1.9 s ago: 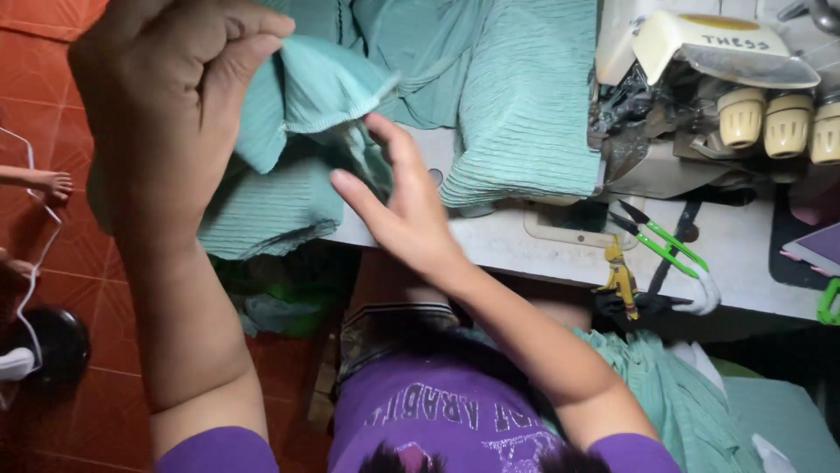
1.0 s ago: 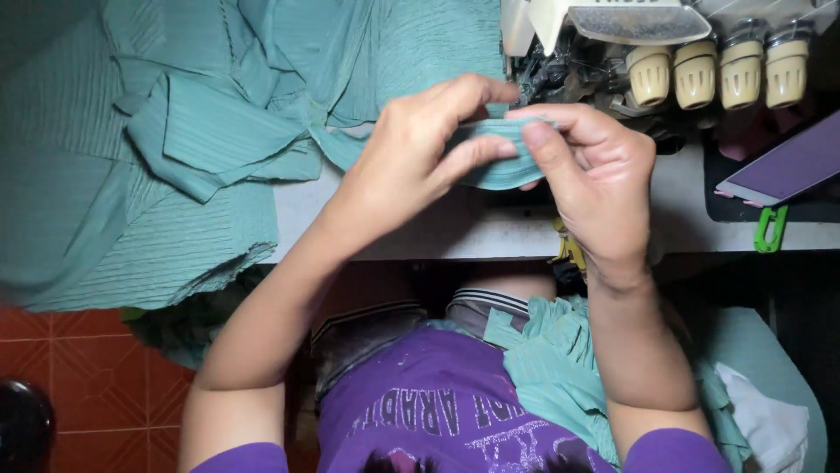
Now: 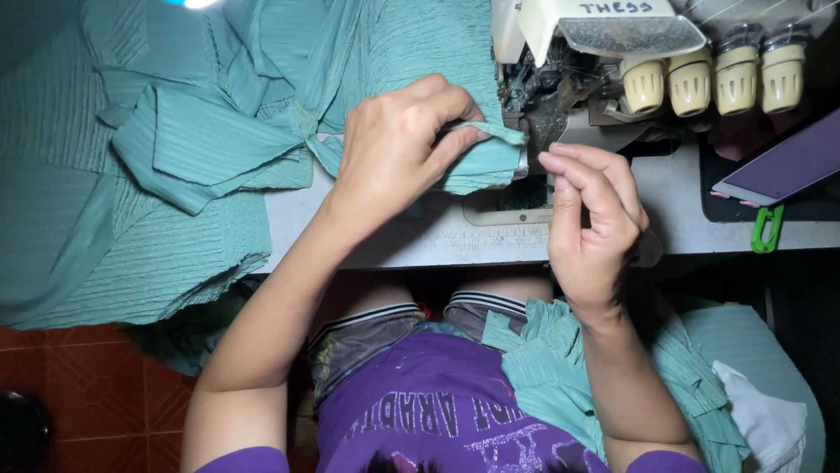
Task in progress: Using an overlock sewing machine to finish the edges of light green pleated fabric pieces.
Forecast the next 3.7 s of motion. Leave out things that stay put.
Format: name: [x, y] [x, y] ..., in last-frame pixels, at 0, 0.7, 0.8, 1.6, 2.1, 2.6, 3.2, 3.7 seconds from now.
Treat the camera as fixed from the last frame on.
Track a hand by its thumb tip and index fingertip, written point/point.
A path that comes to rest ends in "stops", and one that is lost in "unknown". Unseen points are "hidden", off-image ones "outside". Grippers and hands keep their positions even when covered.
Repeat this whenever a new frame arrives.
light green garment piece with strap: [243, 145] [242, 144] [243, 143] [237, 141] [239, 143] [232, 138] [223, 138] [260, 95]
left hand: [484, 127]/[470, 121] [484, 138]/[471, 125] [479, 132]/[473, 120] [470, 125]/[489, 135] [474, 144]/[497, 127] [464, 113]/[482, 73] [310, 159]/[305, 130] [221, 154]/[162, 142]
right hand: [567, 171]/[545, 160] [554, 181]/[499, 161] [561, 180]/[502, 158] [563, 180]/[504, 163] [567, 173]/[503, 161] [566, 145]/[510, 137] [530, 250]/[498, 249] [488, 297]/[451, 294]

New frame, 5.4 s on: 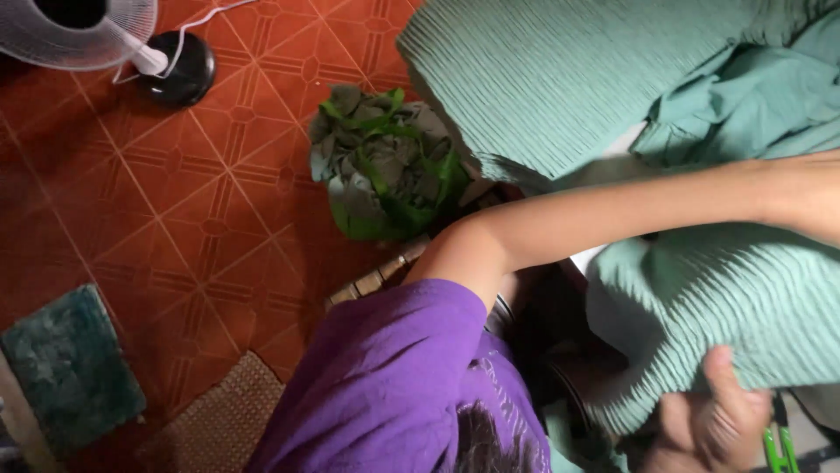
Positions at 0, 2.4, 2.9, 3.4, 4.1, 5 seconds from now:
light green pleated fabric panel: [722, 309] [756, 297] stops
light green garment piece with strap: hidden outside [762, 362] [762, 384] [696, 309] [782, 285]
left hand: outside outside [659, 241]/[645, 227] outside/[822, 348] [694, 290]/[710, 309] [732, 200]/[811, 202]

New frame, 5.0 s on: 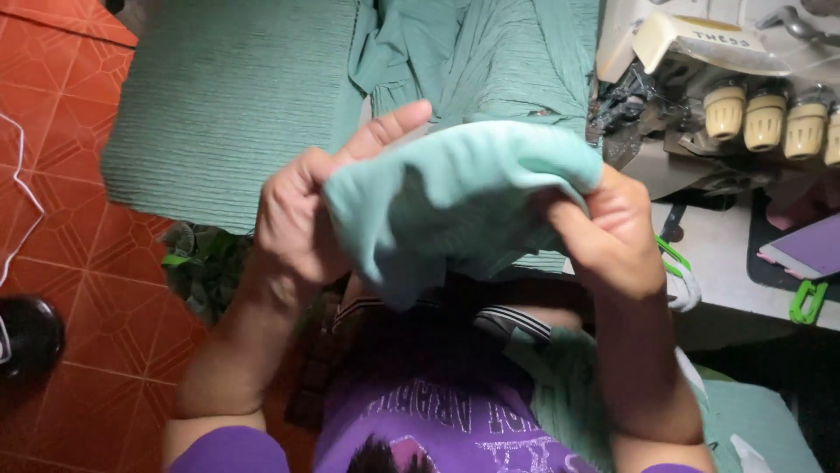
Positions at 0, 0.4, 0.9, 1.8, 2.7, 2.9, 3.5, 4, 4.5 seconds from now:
light green pleated fabric panel: [525, 116] [525, 116] [525, 116] [525, 116] [527, 222] [532, 215] [533, 195] [548, 197] [527, 184]
light green garment piece with strap: [453, 197] [431, 213] [356, 86] [386, 103] [386, 117] [388, 120] [393, 120] [397, 119] [394, 111]
left hand: [351, 182]/[416, 129] [429, 165]/[373, 227] outside [607, 191]/[547, 200] [576, 136]/[562, 140] [571, 141]/[562, 145] [587, 115]/[568, 116] [584, 157]/[570, 155] [594, 144]/[590, 152]
right hand: [535, 191]/[523, 159] [468, 262]/[435, 166] [667, 199]/[652, 183] [587, 232]/[585, 237] [542, 222]/[535, 206] [531, 232]/[527, 211] [557, 202]/[556, 179] [559, 211]/[555, 190] [552, 220]/[553, 216]

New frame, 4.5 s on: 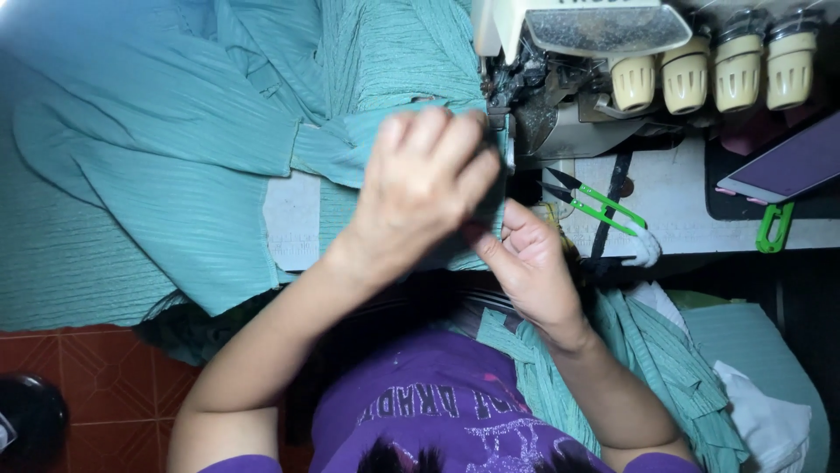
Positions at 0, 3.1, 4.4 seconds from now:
light green pleated fabric panel: [420, 204] [398, 147] [398, 147]
light green garment piece with strap: [203, 177] [212, 135] [196, 133]
right hand: [466, 231]/[467, 226] [475, 123]/[478, 119] [560, 164]/[555, 151]

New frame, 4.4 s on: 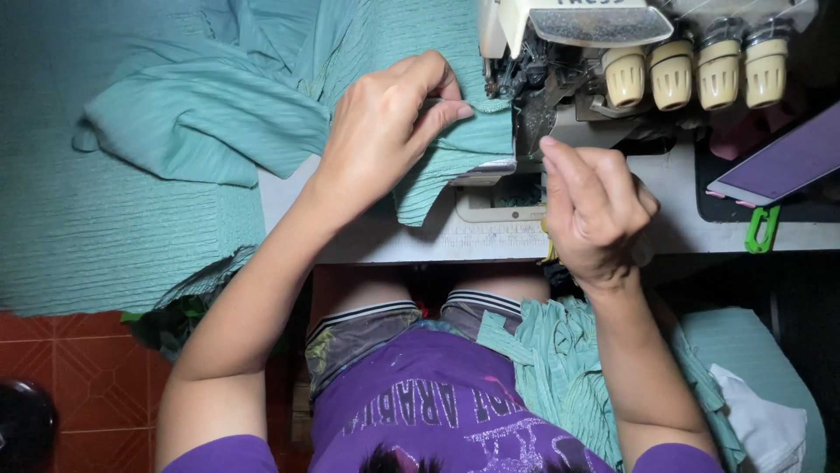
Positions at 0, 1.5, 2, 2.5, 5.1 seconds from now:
light green pleated fabric panel: [433, 131] [420, 108] [420, 85] [415, 73] [418, 70]
light green garment piece with strap: [223, 116] [225, 112] [222, 116] [216, 120] [276, 98]
left hand: [471, 106]/[439, 101] [478, 94]/[453, 117] [467, 124]/[477, 119] [450, 136]/[471, 118] [256, 120]/[217, 131]
right hand: [556, 153]/[551, 141] [546, 159]/[504, 147] [547, 164]/[504, 146] [545, 154]/[501, 144] [451, 276]/[430, 266]

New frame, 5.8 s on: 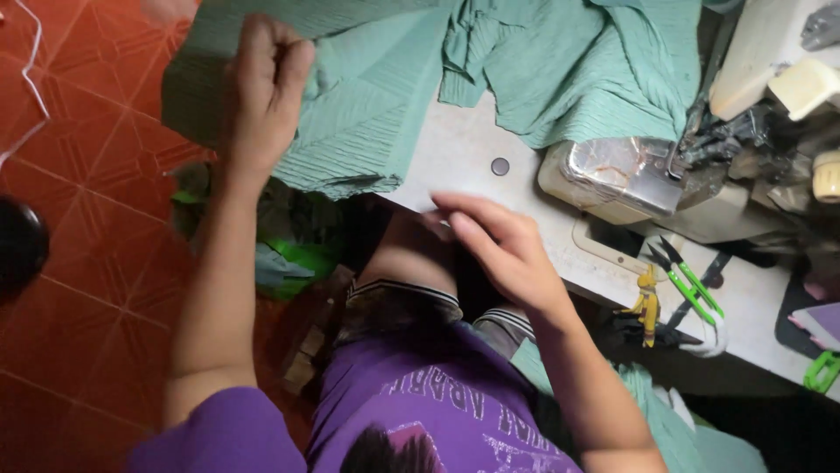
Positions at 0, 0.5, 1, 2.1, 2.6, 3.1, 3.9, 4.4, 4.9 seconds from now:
light green pleated fabric panel: [354, 85] [312, 94] [365, 106] [533, 294] [528, 328] [572, 220] [590, 198] [670, 235] [670, 235]
left hand: [305, 53]/[296, 67] [300, 71]/[289, 78] [343, 66]/[380, 52] [468, 151]/[470, 102] [484, 330]/[490, 316] [629, 146]/[640, 138] [616, 86]/[609, 68] [627, 336]/[630, 332] [638, 369]/[644, 371]
right hand: [456, 220]/[434, 197] [380, 191]/[372, 138] [459, 137]/[420, 124] [570, 333]/[565, 321] [572, 332]/[587, 333] [607, 262]/[614, 278] [540, 339]/[547, 311] [689, 439]/[693, 442] [659, 385]/[665, 394]

